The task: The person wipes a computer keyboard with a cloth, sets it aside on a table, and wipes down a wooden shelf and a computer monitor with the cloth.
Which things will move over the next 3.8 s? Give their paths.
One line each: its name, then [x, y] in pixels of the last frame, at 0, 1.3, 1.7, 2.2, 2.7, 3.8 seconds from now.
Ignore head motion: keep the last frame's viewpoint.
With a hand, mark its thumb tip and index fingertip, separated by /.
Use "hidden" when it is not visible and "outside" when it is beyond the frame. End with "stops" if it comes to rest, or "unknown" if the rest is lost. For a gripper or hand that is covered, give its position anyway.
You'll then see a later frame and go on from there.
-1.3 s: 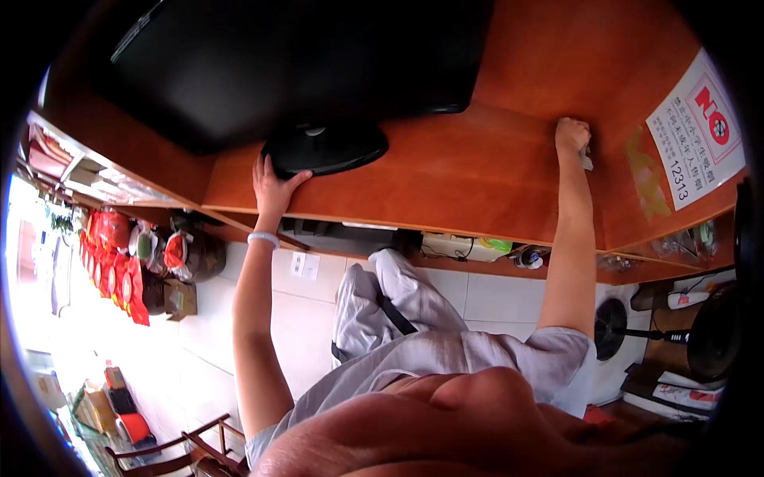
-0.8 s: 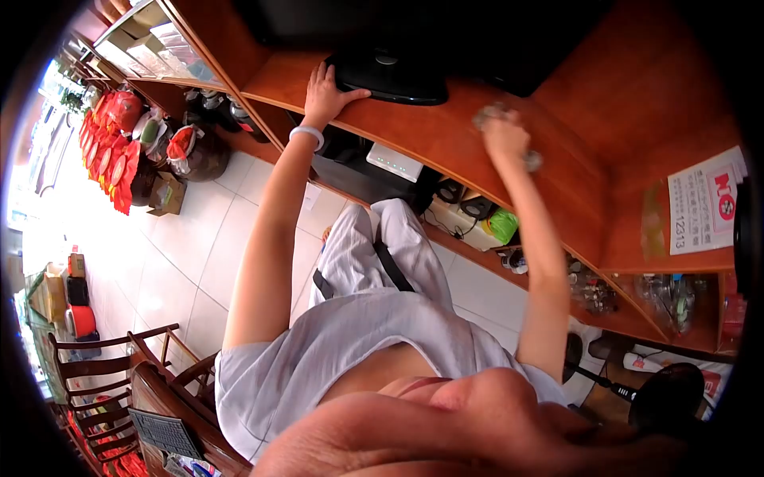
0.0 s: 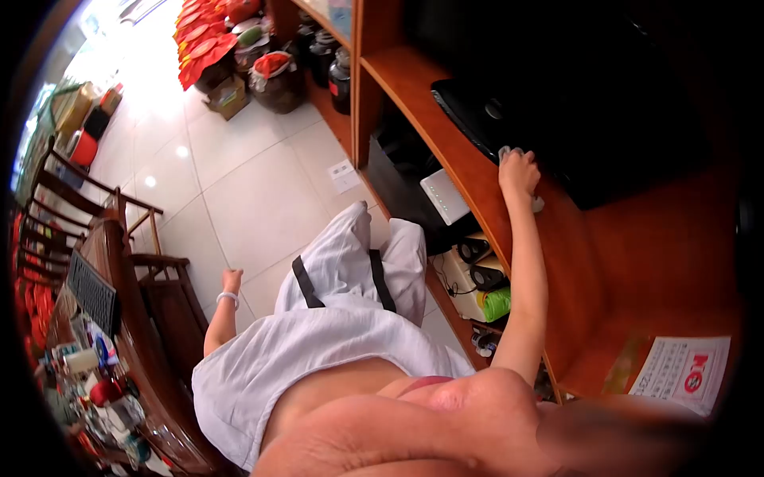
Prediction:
grey cleaning cloth: [518, 174] [576, 288] [606, 284] [678, 252] [691, 81] [707, 195]
left hand: [244, 269]/[241, 275] [489, 147]/[485, 121] stops
right hand: [505, 153]/[513, 152] [577, 285]/[594, 285] [626, 279]/[631, 276] [708, 236]/[717, 233] [688, 70]/[686, 53] [730, 197]/[730, 188]

